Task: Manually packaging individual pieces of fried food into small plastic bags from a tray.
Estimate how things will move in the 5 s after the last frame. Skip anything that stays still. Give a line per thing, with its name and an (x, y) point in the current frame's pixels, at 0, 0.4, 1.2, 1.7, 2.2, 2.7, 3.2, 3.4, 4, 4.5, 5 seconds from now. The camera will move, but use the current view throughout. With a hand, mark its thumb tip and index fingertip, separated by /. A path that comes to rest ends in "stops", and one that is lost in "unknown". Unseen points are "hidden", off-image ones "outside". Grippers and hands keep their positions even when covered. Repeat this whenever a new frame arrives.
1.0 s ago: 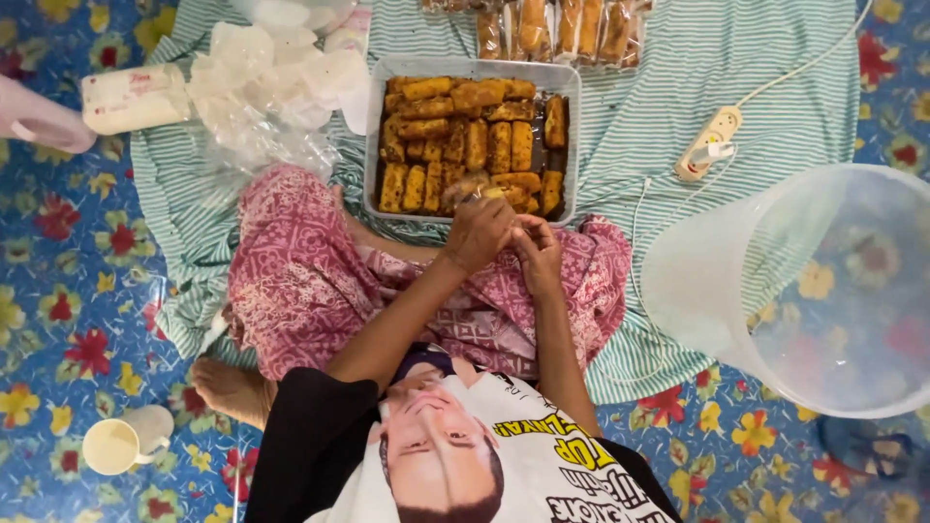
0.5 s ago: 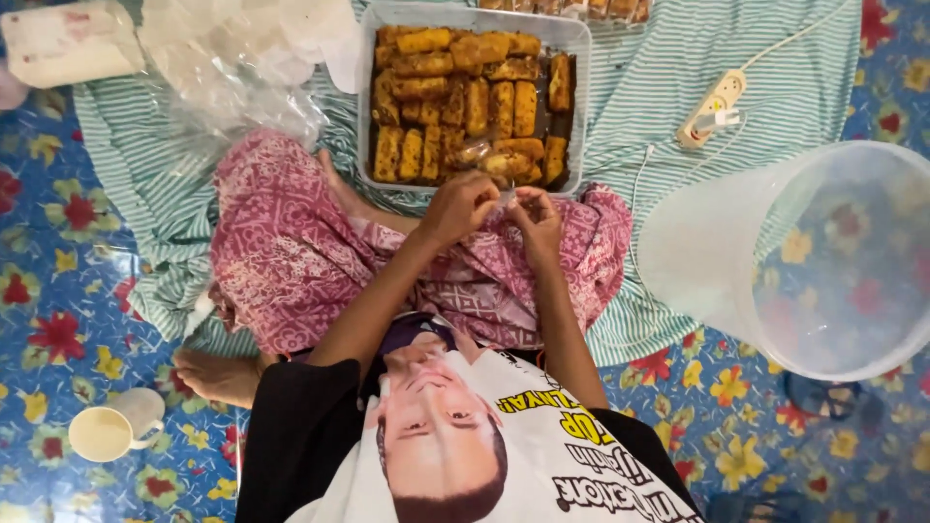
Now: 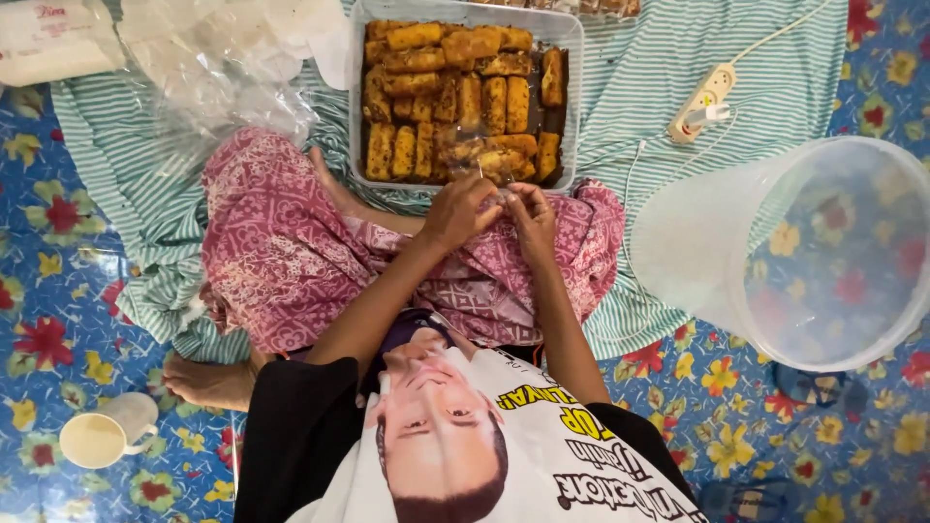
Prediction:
small clear plastic bag: (480, 164) (483, 154) (491, 185) (480, 179) (472, 173) (470, 176) (455, 176) (452, 185) (517, 169) (503, 168) (488, 163)
left hand: (499, 208)/(494, 196) (491, 196)/(486, 195) (479, 207)/(481, 200) (470, 207)/(471, 198) (452, 197)/(451, 197) (459, 217)/(463, 210) (421, 166)/(414, 159) (429, 176)/(420, 160) (326, 100)/(327, 96) (335, 70)/(320, 61) (312, 71)/(312, 73)
right hand: (510, 194)/(512, 181) (498, 203)/(534, 172) (495, 211)/(504, 205) (481, 199)/(489, 198) (473, 223)/(485, 201) (472, 233)/(477, 227) (474, 228)/(477, 224) (470, 230)/(472, 226) (518, 204)/(513, 198) (483, 227)/(496, 205) (480, 204)/(488, 190)

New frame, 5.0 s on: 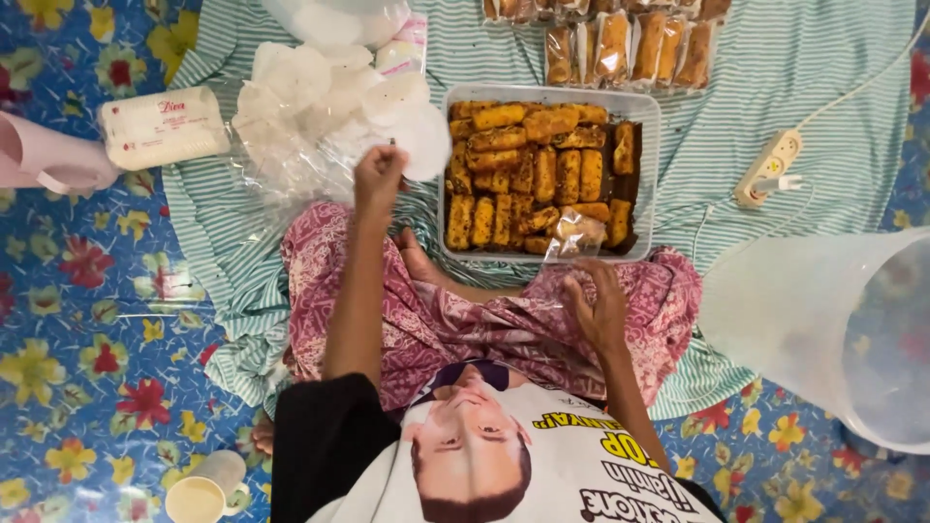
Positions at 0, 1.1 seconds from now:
white oval paper liner: (421, 142) (554, 265)
left hand: (406, 156)/(404, 155) (529, 246)/(531, 248)
right hand: (567, 280)/(573, 266) (570, 254)/(556, 252)

